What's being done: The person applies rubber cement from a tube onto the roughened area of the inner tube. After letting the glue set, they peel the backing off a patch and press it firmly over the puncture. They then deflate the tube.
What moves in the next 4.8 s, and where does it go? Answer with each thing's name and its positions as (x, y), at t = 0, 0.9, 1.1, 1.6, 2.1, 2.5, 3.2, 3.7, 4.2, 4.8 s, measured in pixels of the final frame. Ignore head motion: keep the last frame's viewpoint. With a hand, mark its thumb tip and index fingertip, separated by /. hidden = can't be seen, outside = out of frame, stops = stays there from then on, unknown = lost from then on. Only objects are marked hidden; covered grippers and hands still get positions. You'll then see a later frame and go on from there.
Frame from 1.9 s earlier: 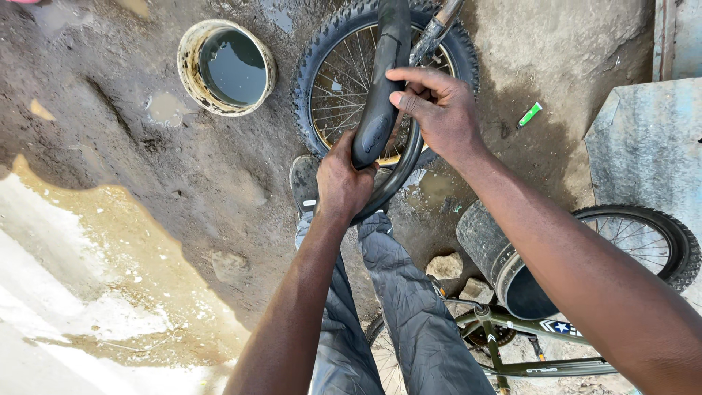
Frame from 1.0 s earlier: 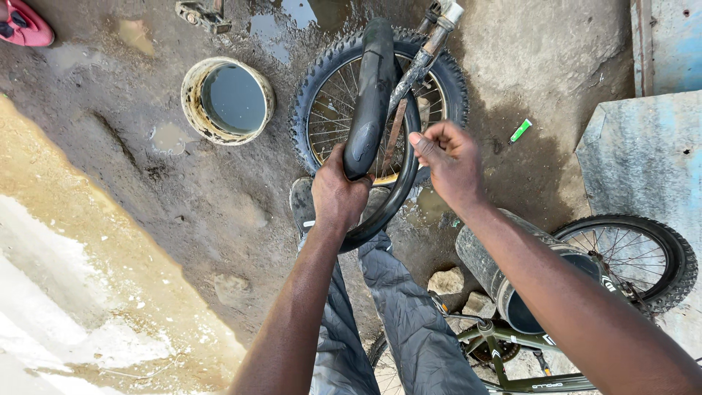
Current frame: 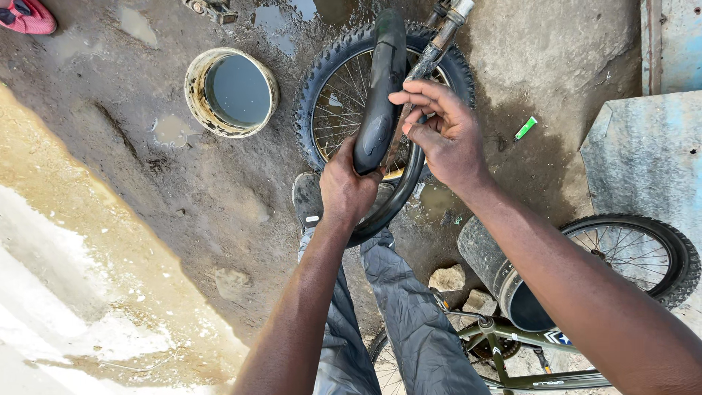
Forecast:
black bicycle inner tube: (376, 129) (374, 129) (368, 127) (357, 120) (371, 124) (368, 122) (353, 103) (347, 99) (350, 96) (368, 105)
left hand: (383, 168)/(365, 141) (397, 155)/(368, 141) (395, 153)/(365, 138) (377, 136)/(354, 114) (387, 151)/(367, 116) (386, 145)/(363, 113) (364, 125)/(353, 90) (356, 123)/(356, 83) (359, 116)/(357, 76) (377, 130)/(356, 73)
right hand: (401, 124)/(405, 85) (394, 134)/(403, 121) (388, 134)/(396, 118) (386, 133)/(390, 112) (392, 136)/(402, 113) (387, 133)/(399, 106) (375, 111)/(387, 76) (375, 103)/(382, 69) (378, 93)/(384, 64) (398, 94)/(410, 58)

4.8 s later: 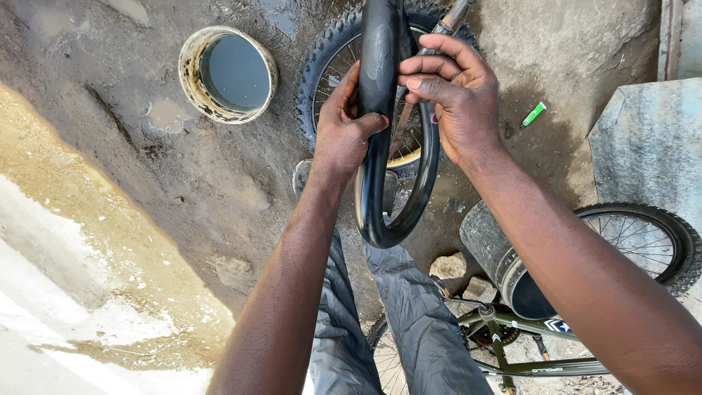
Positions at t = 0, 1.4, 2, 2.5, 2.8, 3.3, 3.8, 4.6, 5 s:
black bicycle inner tube: (376, 93) (386, 92) (387, 97) (390, 103) (388, 101) (385, 96) (383, 82) (394, 67) (397, 66)
left hand: (386, 121)/(363, 59) (397, 118)/(373, 60) (402, 124)/(369, 71) (404, 128)/(372, 75) (404, 123)/(371, 70) (405, 118)/(369, 66) (402, 93)/(365, 54) (400, 79)/(400, 82) (407, 78)/(405, 81)
right hand: (410, 83)/(423, 42) (525, 71)/(535, 69) (504, 66)/(515, 72) (453, 90)/(463, 88) (416, 111)/(424, 103) (415, 111)/(418, 99) (405, 108)/(415, 86) (397, 117)/(419, 84) (399, 118)/(419, 84)

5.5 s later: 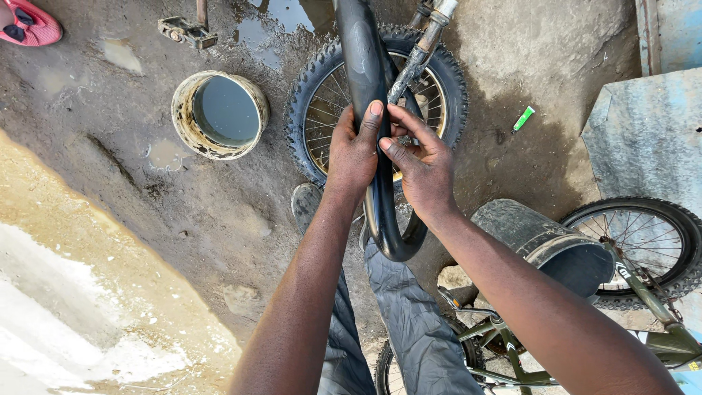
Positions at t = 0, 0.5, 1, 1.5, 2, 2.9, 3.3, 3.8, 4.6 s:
black bicycle inner tube: (370, 93) (375, 97) (371, 102) (372, 101) (372, 97) (390, 72) (438, 76) (478, 82) (393, 76)
red and black tire patch: hidden hidden hidden hidden hidden hidden hidden (552, 29) (457, 89)
left hand: (379, 103)/(382, 105) (376, 111)/(379, 107) (379, 115)/(379, 110) (378, 110)/(379, 108) (377, 109)/(379, 107) (399, 83)/(398, 85) (446, 37)/(442, 44) (491, 17)/(485, 27) (405, 81)/(404, 90)
right hand: (382, 139)/(392, 108) (396, 132)/(398, 109) (397, 130)/(396, 114) (391, 133)/(395, 113) (390, 130)/(395, 109) (441, 77)/(414, 83) (519, 35)/(462, 38) (562, 7)/(520, 9) (465, 75)/(427, 74)

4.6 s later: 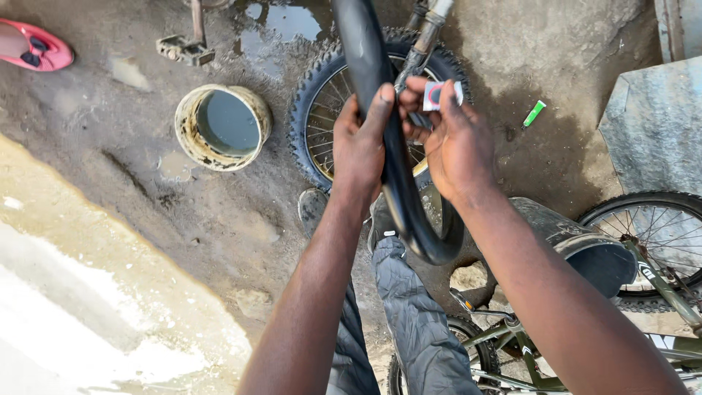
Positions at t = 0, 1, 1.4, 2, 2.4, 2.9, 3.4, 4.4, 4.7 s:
black bicycle inner tube: (375, 86) (323, 144) (322, 145) (319, 147) (321, 146) (321, 148) (323, 147) (349, 155) (344, 153)
red and black tire patch: (441, 95) (364, 161) (362, 164) (351, 171) (355, 170) (355, 171) (360, 162) (392, 156) (385, 156)
left hand: (387, 90)/(388, 98) (353, 170)/(340, 157) (355, 169)/(339, 160) (351, 168)/(338, 159) (352, 170)/(337, 159) (352, 174)/(339, 161) (348, 172)/(336, 160) (368, 196)/(345, 175) (370, 191)/(341, 163)
right hand: (447, 81)/(411, 82) (357, 156)/(365, 140) (352, 162)/(366, 150) (348, 171)/(350, 164) (355, 165)/(356, 163) (352, 172)/(354, 169) (364, 158)/(364, 158) (404, 142)/(401, 142) (399, 142)/(395, 145)

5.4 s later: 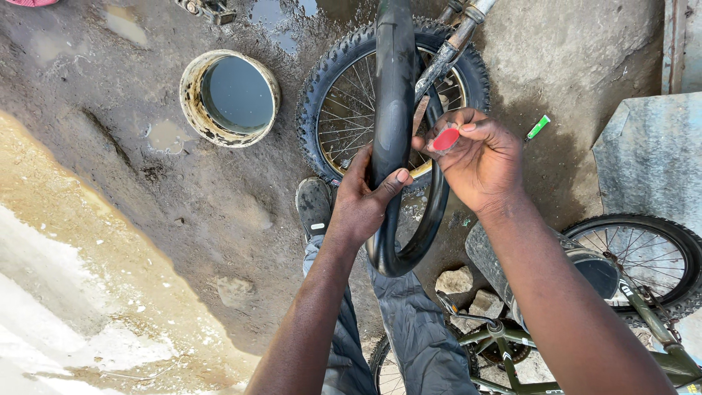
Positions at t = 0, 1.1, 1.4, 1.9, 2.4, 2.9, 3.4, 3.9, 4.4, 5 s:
black bicycle inner tube: (393, 134) (373, 129) (373, 129) (370, 129) (375, 127) (377, 126) (369, 123) (373, 125) (382, 133) (389, 135)
red and black tire patch: (444, 139) (418, 149) (418, 147) (423, 146) (422, 145) (421, 148) (416, 143) (418, 145) (422, 131) (417, 120)
left hand: (407, 172)/(396, 150) (404, 165)/(387, 144) (406, 161)/(387, 141) (401, 158)/(384, 145) (407, 160)/(392, 140) (414, 157)/(396, 140) (406, 151)/(390, 135) (410, 154)/(393, 139) (399, 170)/(381, 140) (403, 170)/(390, 142)
right hand: (463, 126)/(456, 127) (433, 143)/(428, 140) (434, 140)/(429, 137) (441, 138)/(438, 136) (437, 138)/(433, 136) (435, 140)/(430, 140) (427, 151)/(430, 147) (422, 147)/(421, 151) (433, 124)/(441, 120) (426, 116)/(434, 110)

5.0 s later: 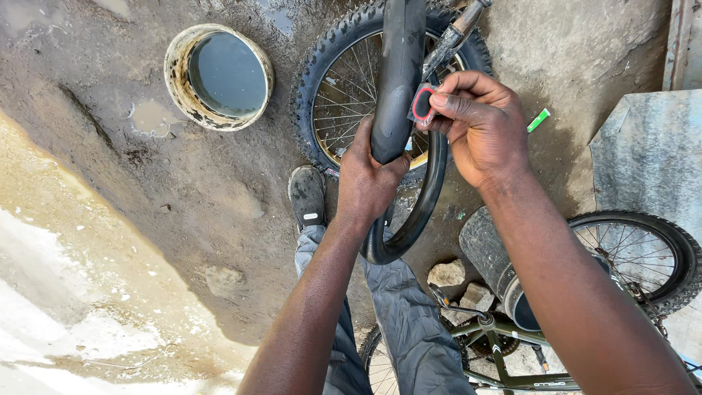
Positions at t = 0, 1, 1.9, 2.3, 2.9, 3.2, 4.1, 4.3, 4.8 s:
red and black tire patch: (423, 104) (427, 96) (428, 98) (425, 97) (425, 93) (428, 91) (403, 106) (411, 103) (422, 92)
left hand: (406, 159)/(392, 128) (411, 151)/(389, 113) (409, 154)/(389, 117) (410, 153)/(388, 116) (412, 147)/(389, 115) (412, 147)/(389, 115) (410, 149)/(387, 113) stops
right hand: (434, 100)/(443, 94) (439, 92)/(445, 89) (439, 95)/(445, 91) (436, 93)/(441, 90) (435, 91)/(441, 85) (439, 88)/(445, 85) (411, 100)/(423, 92) (419, 97)/(431, 88) (432, 89)/(443, 83)

